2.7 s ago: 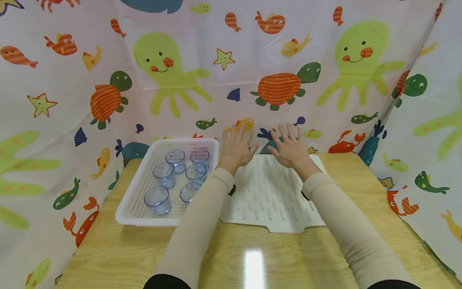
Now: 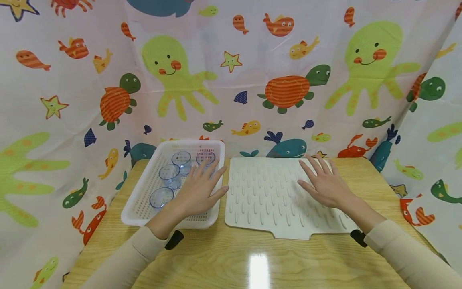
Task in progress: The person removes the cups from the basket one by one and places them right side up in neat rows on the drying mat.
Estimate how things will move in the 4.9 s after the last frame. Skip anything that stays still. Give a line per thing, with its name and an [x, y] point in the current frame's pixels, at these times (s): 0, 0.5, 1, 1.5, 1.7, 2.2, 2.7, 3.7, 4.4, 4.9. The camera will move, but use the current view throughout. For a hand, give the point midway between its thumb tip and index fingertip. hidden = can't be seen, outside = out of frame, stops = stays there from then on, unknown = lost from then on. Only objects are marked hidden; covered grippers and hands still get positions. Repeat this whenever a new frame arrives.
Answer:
left hand: [229, 176] [211, 182] [202, 187] [200, 189] [200, 189] [199, 190] [199, 192] [200, 193] [201, 193] [201, 187]
right hand: [300, 171] [312, 177] [322, 185] [328, 193] [330, 195] [332, 201] [332, 207] stops

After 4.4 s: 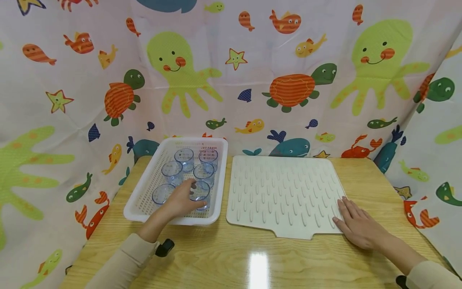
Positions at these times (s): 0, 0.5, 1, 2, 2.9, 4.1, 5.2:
clear blue cup: [200, 194] [199, 189] [200, 183] [207, 175] [224, 168] [249, 164] [271, 161]
left hand: [203, 190] [203, 184] [204, 178] [214, 170] [230, 165] [254, 160] [277, 158]

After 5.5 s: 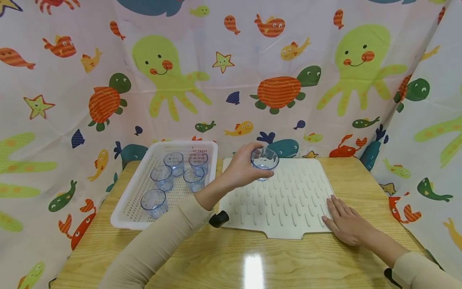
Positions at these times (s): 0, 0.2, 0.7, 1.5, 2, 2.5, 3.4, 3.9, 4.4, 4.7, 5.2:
clear blue cup: [264, 163] [267, 163] [276, 160] [281, 156] [284, 158] [289, 161] stops
left hand: [270, 158] [273, 158] [281, 157] [284, 152] [287, 154] [291, 156] [291, 159] [285, 157] [280, 159] [278, 164] [278, 169]

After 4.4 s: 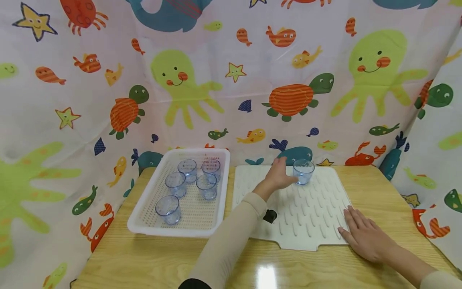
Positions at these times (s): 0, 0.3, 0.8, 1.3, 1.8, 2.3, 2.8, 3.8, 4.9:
left hand: [293, 167] [291, 171] [291, 177] [282, 177] [258, 173] [223, 165] [210, 165] [208, 172] [211, 178]

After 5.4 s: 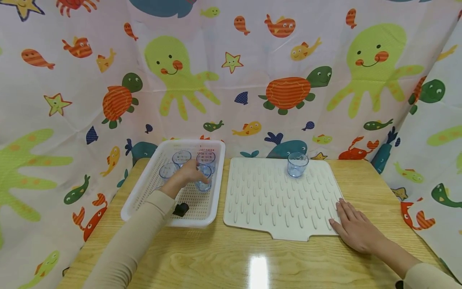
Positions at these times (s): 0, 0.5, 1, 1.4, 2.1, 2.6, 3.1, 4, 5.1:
clear blue cup: [204, 177] [204, 178] [204, 176] [202, 172] [205, 167] [207, 164] [207, 162] [210, 161] [218, 151]
left hand: [206, 172] [207, 173] [206, 171] [205, 167] [207, 161] [211, 158] [210, 155] [213, 154] [224, 150]

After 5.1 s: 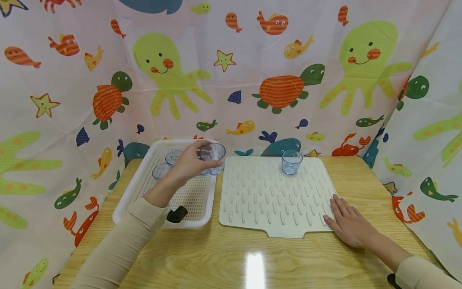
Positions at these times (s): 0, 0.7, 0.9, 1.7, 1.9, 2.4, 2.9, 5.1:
clear blue cup: [214, 158] [225, 162] [227, 162] [238, 162] [240, 163] [249, 164] [257, 164] [287, 172]
left hand: [218, 152] [229, 155] [232, 156] [243, 156] [246, 157] [254, 158] [262, 159] [292, 167]

